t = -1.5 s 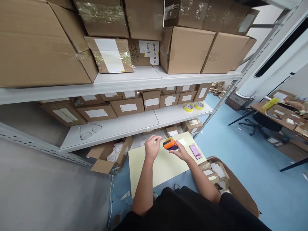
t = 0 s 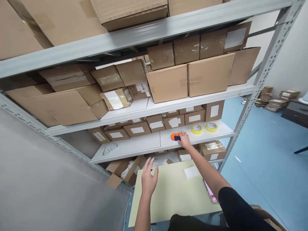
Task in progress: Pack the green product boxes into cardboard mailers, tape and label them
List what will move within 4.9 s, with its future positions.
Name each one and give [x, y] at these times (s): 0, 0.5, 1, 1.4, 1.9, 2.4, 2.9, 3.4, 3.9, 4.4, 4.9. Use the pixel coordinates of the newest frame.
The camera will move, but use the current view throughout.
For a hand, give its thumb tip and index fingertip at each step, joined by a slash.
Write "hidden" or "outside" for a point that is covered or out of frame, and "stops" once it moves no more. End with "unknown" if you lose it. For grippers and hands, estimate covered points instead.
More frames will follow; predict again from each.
green product box: hidden outside outside outside outside outside outside outside outside outside [156, 191]
left hand: [156, 166]/[155, 158] [156, 177]/[155, 168] [123, 230]/[117, 218] outside unknown
right hand: [178, 140]/[177, 134] [168, 163]/[165, 159] [140, 201]/[136, 193] outside outside outside outside outside outside outside [161, 201]/[160, 189]

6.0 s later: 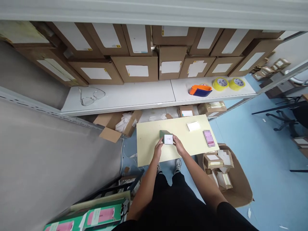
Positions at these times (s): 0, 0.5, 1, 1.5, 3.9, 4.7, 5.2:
green product box: [167, 138] [164, 135] [165, 135] [165, 135] [176, 151] stops
pink tumbler: hidden hidden hidden hidden [177, 135] [180, 124] [182, 121]
left hand: [163, 143]/[163, 137] [162, 139]/[164, 131] [162, 127]/[157, 123] [163, 132]/[165, 130] [184, 130]/[174, 113] [188, 122]/[163, 96] [188, 120]/[163, 95]
right hand: [174, 136]/[170, 134] [167, 136]/[166, 131] [166, 141]/[167, 132] [165, 138]/[169, 130] [183, 126]/[182, 116] [182, 142]/[187, 111] [181, 141]/[191, 110]

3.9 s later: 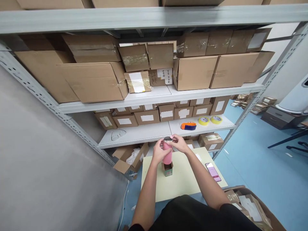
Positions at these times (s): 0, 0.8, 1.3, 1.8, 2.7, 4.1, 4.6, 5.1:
pink tumbler: [167, 151] [169, 144] [169, 142] [170, 144] [166, 155] hidden hidden hidden
left hand: [171, 147]/[165, 138] [171, 141]/[159, 129] [171, 140]/[159, 128] [170, 141]/[158, 130] [168, 153]/[164, 145] unknown
right hand: [168, 143]/[169, 139] [170, 156]/[174, 137] [169, 154]/[176, 136] [169, 156]/[175, 137] [172, 162]/[173, 158] [170, 169]/[169, 166] [171, 167]/[172, 164] [171, 165]/[173, 165]

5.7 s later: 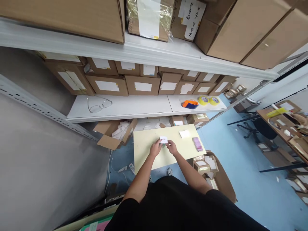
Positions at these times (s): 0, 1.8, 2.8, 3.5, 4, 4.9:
orange and blue tape dispenser: [190, 105] [190, 105] [190, 105] [185, 113] [180, 139] [189, 147]
green product box: [164, 141] [142, 137] [145, 137] stops
left hand: [161, 144]/[163, 140] [139, 138]/[138, 134] [178, 126]/[179, 120] [175, 134]/[174, 127] [168, 145]/[167, 138] [180, 157]/[177, 151]

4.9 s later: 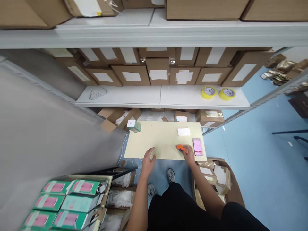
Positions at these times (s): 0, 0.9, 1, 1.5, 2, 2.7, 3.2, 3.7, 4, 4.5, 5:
left hand: [154, 155]/[154, 148] outside outside unknown
right hand: [184, 150]/[182, 148] outside/[89, 225] outside outside outside outside outside outside outside outside outside

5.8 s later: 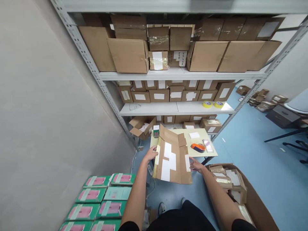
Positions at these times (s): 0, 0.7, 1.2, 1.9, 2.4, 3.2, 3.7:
brown cardboard mailer with white labels: [172, 156] [175, 133] [183, 129] [183, 131] [181, 129] [180, 133] [179, 134]
left hand: [158, 154]/[159, 146] [174, 133]/[171, 129] [167, 114]/[163, 114] [167, 118]/[165, 119] [166, 128]/[167, 126] [170, 141]/[168, 142] [170, 139]/[168, 139]
right hand: [191, 167]/[187, 158] [180, 153]/[179, 141] [195, 138]/[192, 139] [196, 130]/[193, 128] [196, 127]/[193, 125] [189, 122]/[187, 121] [189, 135]/[190, 132]

